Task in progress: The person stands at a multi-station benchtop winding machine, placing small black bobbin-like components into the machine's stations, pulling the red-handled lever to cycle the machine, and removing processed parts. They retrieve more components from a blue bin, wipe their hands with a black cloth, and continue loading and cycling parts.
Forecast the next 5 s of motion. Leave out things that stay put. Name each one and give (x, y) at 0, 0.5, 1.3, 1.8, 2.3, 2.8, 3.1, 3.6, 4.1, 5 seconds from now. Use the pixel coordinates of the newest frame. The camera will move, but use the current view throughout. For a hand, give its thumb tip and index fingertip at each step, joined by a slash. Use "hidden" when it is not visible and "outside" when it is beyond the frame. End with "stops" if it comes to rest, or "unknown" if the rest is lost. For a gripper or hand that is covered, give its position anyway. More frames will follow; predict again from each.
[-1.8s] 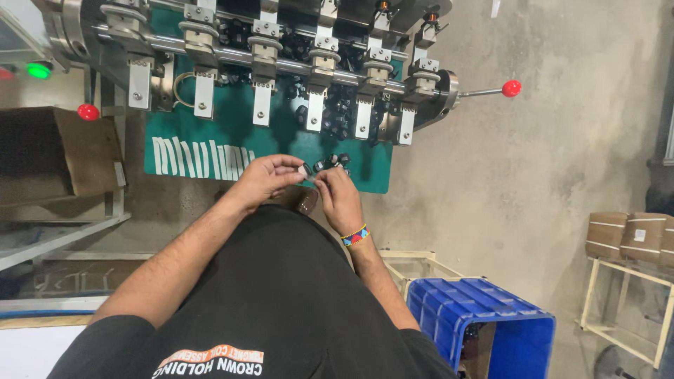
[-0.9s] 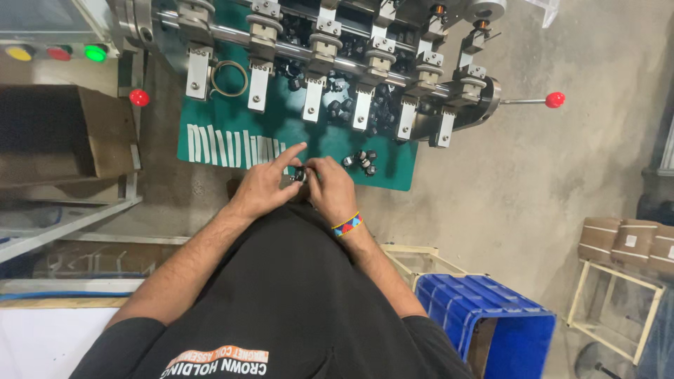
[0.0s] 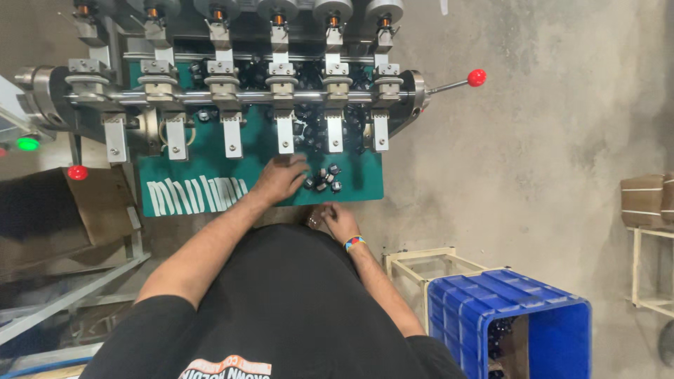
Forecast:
handful of black bobbins: hidden (300, 134) (285, 142) (279, 169) (268, 191) (291, 195) (310, 197) (314, 215) (321, 209) (298, 194)
black plastic bobbin: hidden hidden hidden hidden hidden (299, 177) (352, 175) (379, 157) stops
black plastic bobbin: hidden hidden hidden hidden hidden hidden hidden hidden (346, 188) (337, 159)
left hand: (310, 177)/(315, 160) (310, 152)/(309, 131) (294, 156)/(295, 137) (284, 137)/(300, 150) (278, 171)/(289, 170) (301, 171)/(306, 178) (318, 179)/(324, 182) (320, 200)/(324, 192) (332, 188)/(334, 183) (307, 195)/(297, 176)
right hand: (319, 210)/(321, 199) (370, 278)/(372, 274) (350, 263)/(351, 261) (343, 242)/(342, 235) (284, 189)/(291, 180) (306, 194)/(310, 181) (353, 182)/(350, 177) (375, 162)/(368, 160) (357, 175)/(348, 171) (332, 161)/(333, 159)

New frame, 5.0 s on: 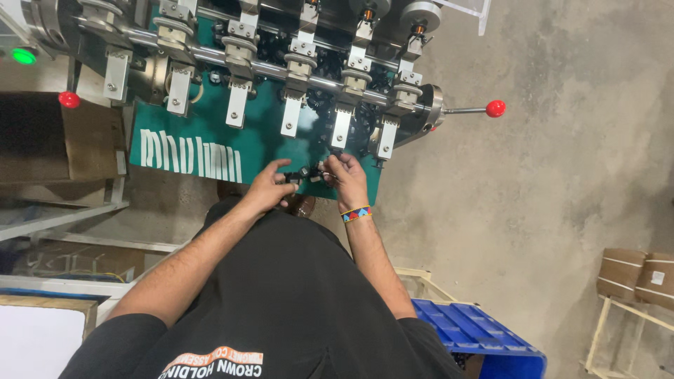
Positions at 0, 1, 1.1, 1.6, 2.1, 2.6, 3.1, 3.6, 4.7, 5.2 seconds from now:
handful of black bobbins: (290, 180) (244, 189) (242, 194) (241, 165) (213, 169) (202, 157) hidden hidden hidden hidden
black plastic bobbin: hidden hidden hidden (241, 158) (236, 133) (239, 134) (226, 129) stops
black plastic bobbin: hidden hidden hidden hidden hidden hidden (176, 130) (173, 118) (167, 116) (167, 116)
black plastic bobbin: hidden hidden hidden hidden hidden hidden hidden (104, 150) (95, 129) (93, 100)
left hand: (298, 184)/(294, 162) (249, 161)/(260, 165) (254, 171)/(259, 167) (258, 167)/(257, 150) (228, 170)/(232, 162) (211, 166)/(212, 145) (183, 137)/(189, 130) (175, 150)/(185, 146) (150, 147)/(140, 113) (167, 169)/(170, 161)
right hand: (332, 157)/(334, 155) (298, 145)/(293, 146) (299, 143)/(294, 145) (273, 164)/(266, 165) (258, 140)/(256, 139) (265, 139)/(257, 141) (213, 136)/(213, 136) (209, 126)/(214, 124) (162, 144)/(166, 142) (151, 112)/(151, 112)

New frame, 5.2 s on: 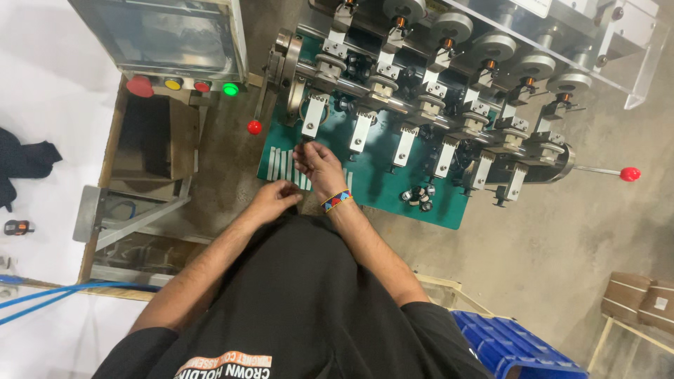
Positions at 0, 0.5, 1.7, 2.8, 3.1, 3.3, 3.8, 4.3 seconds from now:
left hand: (311, 191)/(307, 182) (305, 204)/(297, 189) (307, 238)/(296, 238) (297, 266)/(290, 267) (296, 261)/(287, 262) (298, 257)/(291, 258) (296, 259)/(288, 259) (295, 264)/(288, 266)
right hand: (307, 140)/(301, 139) (313, 176)/(324, 159) (401, 198)/(409, 179) (404, 204)/(402, 183) (404, 204)/(407, 183) (399, 199)/(399, 182) (401, 196)/(399, 177) (402, 188)/(404, 174)

